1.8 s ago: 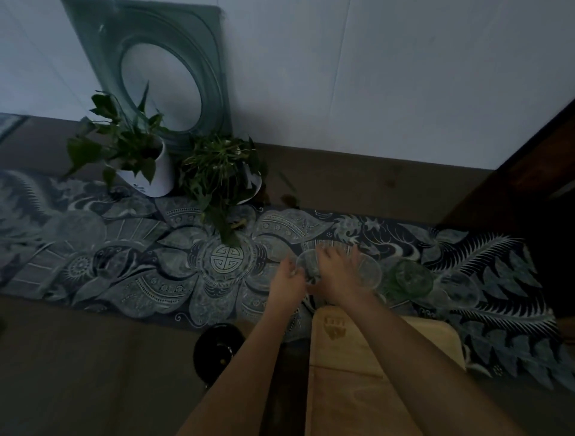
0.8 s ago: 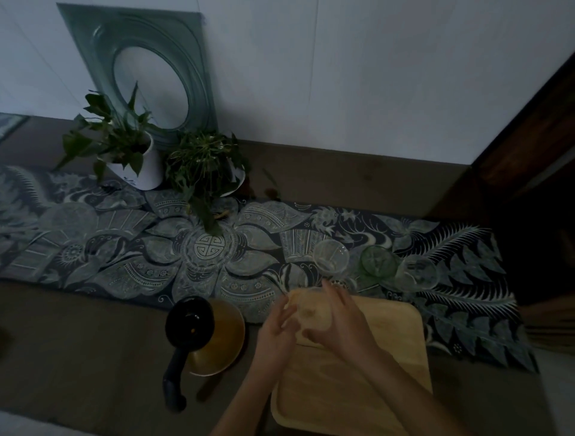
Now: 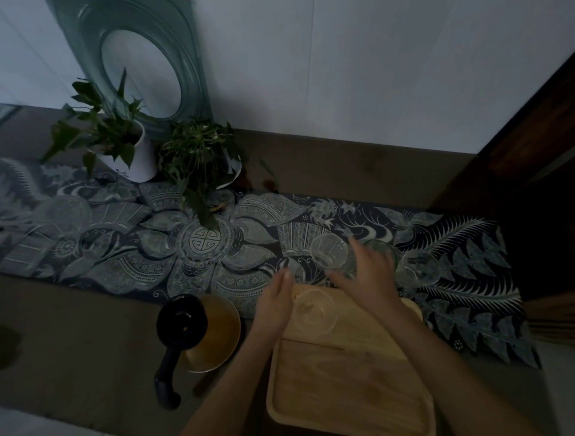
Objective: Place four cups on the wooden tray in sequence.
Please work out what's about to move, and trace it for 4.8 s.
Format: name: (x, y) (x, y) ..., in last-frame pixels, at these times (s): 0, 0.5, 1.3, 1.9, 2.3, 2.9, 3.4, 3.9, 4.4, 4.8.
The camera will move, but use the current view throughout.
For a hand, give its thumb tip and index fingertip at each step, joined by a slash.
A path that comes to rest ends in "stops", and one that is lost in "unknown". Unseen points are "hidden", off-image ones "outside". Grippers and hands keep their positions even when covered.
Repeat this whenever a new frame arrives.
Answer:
clear cup: (328, 252) (327, 250) (389, 314) (399, 330) stops
green glass cup: (382, 255) (382, 255) (382, 255) (382, 255) (382, 255) (375, 259) (373, 259) (392, 258) (369, 348) (321, 370)
left hand: (292, 267)/(297, 271) (310, 233)/(307, 238) (377, 315)/(363, 296) (402, 338)/(377, 314) (387, 332)/(371, 308) (366, 239)/(358, 239) (369, 236)/(356, 238) (373, 252)/(365, 230) (338, 371)/(325, 324) (295, 378)/(292, 354)
right hand: (324, 268)/(351, 236) (319, 269)/(340, 226) (377, 336)/(407, 280) (387, 348)/(415, 298) (390, 340)/(428, 284) (368, 280)/(387, 228) (367, 278)/(382, 226) (372, 281)/(411, 216) (349, 386)/(379, 299) (311, 406)/(332, 333)

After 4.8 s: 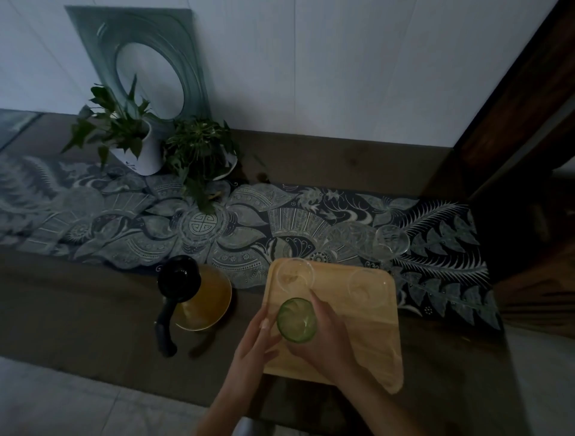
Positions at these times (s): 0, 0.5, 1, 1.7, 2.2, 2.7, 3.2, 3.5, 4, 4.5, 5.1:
green glass cup: (296, 320) (283, 331) (282, 333) (289, 335) stops
tall clear glass: (389, 243) (389, 243) (389, 243) (389, 243) (389, 243) (390, 241) (406, 215) (416, 216) (393, 310) (367, 351) (365, 344)
left hand: (271, 319)/(270, 305) (260, 326)/(256, 320) (261, 328)/(251, 320) (345, 253)/(354, 252) (383, 214)/(376, 220) (396, 206)/(377, 218) (398, 186)/(381, 192) (393, 193)/(381, 186) (369, 310)/(358, 284) (353, 346)/(344, 332) (355, 342)/(342, 328)
right hand: (286, 348)/(307, 290) (272, 359)/(289, 311) (267, 363)/(292, 306) (410, 289)/(422, 269) (392, 258)/(420, 231) (377, 251)/(403, 230) (388, 222)/(427, 200) (397, 230)/(446, 190) (376, 341)/(418, 275) (358, 377)/(385, 320) (354, 373)/(383, 317)

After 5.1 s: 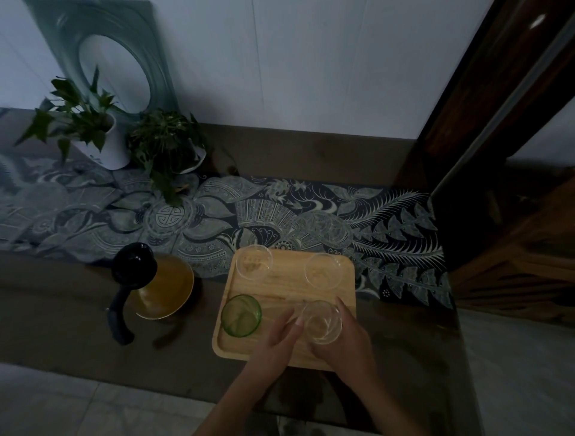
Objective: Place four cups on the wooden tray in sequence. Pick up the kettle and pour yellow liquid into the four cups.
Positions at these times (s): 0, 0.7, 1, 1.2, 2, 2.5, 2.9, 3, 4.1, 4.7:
green glass cup: (241, 316) (241, 316) (241, 316) (241, 316) (241, 316) (225, 317) stops
glass kettle with black lid: (154, 280) (154, 280) (154, 280) (154, 280) (154, 280) (154, 280) (154, 280) (153, 277) (126, 327) (236, 411)
left hand: (302, 318)/(295, 307) (306, 320)/(298, 310) (298, 325)/(294, 312) (296, 331)/(292, 317) (220, 324)/(223, 305) (146, 332)/(154, 321) (83, 309)/(98, 291) (80, 308)/(98, 290) (27, 311)/(48, 306) (181, 347)/(183, 327)
right hand: (304, 349)/(336, 296) (305, 353)/(337, 296) (305, 346)/(343, 292) (308, 346)/(345, 292) (223, 338)/(261, 289) (185, 318)/(219, 298) (103, 293)/(102, 306) (100, 290)/(98, 304) (96, 334)/(102, 376) (223, 428)/outside

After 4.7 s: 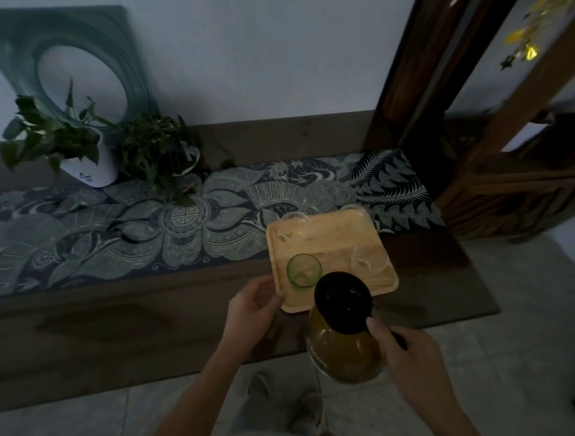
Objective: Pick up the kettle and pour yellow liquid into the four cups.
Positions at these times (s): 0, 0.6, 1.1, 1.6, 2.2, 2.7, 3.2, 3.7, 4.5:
glass kettle with black lid: (345, 327) (355, 314) (357, 308) (354, 302) stops
left hand: (282, 294)/(275, 281) (305, 297)/(292, 248) (310, 293)/(299, 247) (306, 289)/(302, 250) stops
right hand: (366, 317)/(393, 363) (355, 287)/(392, 322) (344, 267)/(381, 307) (331, 261)/(366, 289) (321, 259)/(351, 267) (317, 253)/(346, 254) (312, 250)/(340, 252) stops

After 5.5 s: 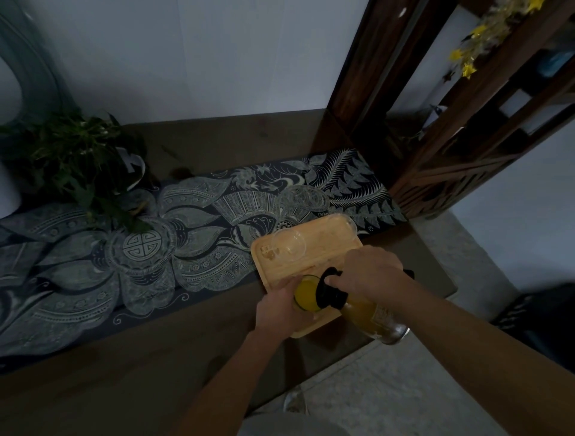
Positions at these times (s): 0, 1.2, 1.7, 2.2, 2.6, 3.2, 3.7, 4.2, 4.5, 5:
glass kettle with black lid: (363, 308) (367, 325) (443, 318) (465, 292) (441, 276) (425, 267) (426, 261) (421, 260) stops
left hand: (320, 315)/(304, 271) (318, 313)/(280, 268) (333, 288)/(311, 266) (394, 297)/(358, 261) (385, 291)/(352, 249) (382, 284)/(354, 246) (378, 282)/(353, 248) stops
right hand: (325, 275)/(352, 270) (352, 288)/(381, 304) (428, 288)/(472, 304) (443, 266)/(479, 276) (414, 256)/(446, 255) (395, 250)/(425, 245) (393, 248)/(420, 238) (387, 247)/(401, 233) stops

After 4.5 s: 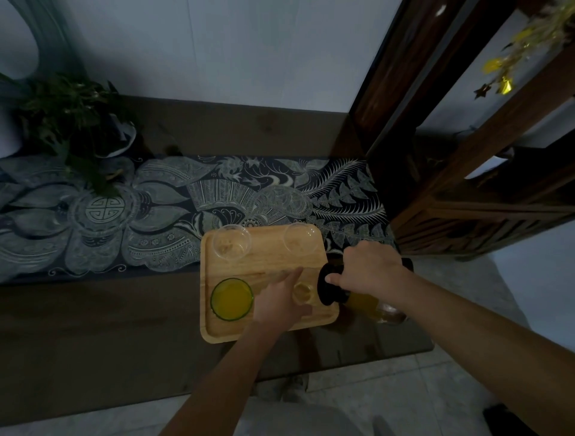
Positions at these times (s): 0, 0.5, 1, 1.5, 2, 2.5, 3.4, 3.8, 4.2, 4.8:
glass kettle with black lid: (363, 297) (362, 296) (361, 297) (361, 296) (361, 295) (358, 290) (362, 292) (360, 296) (362, 301) (383, 276)
left hand: (314, 308)/(301, 263) (313, 308)/(300, 263) (313, 308)/(300, 264) (312, 309)/(301, 264) (312, 308)/(301, 263) (312, 310)/(300, 263) (311, 309)/(300, 263) (312, 309)/(300, 263) (315, 311)/(303, 264) (306, 279)/(283, 255)
right hand: (325, 273)/(353, 261) (324, 273)/(350, 258) (323, 273)/(347, 259) (323, 274)/(347, 257) (321, 272)/(345, 256) (317, 268)/(342, 250) (320, 264)/(346, 246) (318, 267)/(348, 250) (329, 273)/(368, 272) (362, 252)/(405, 257)

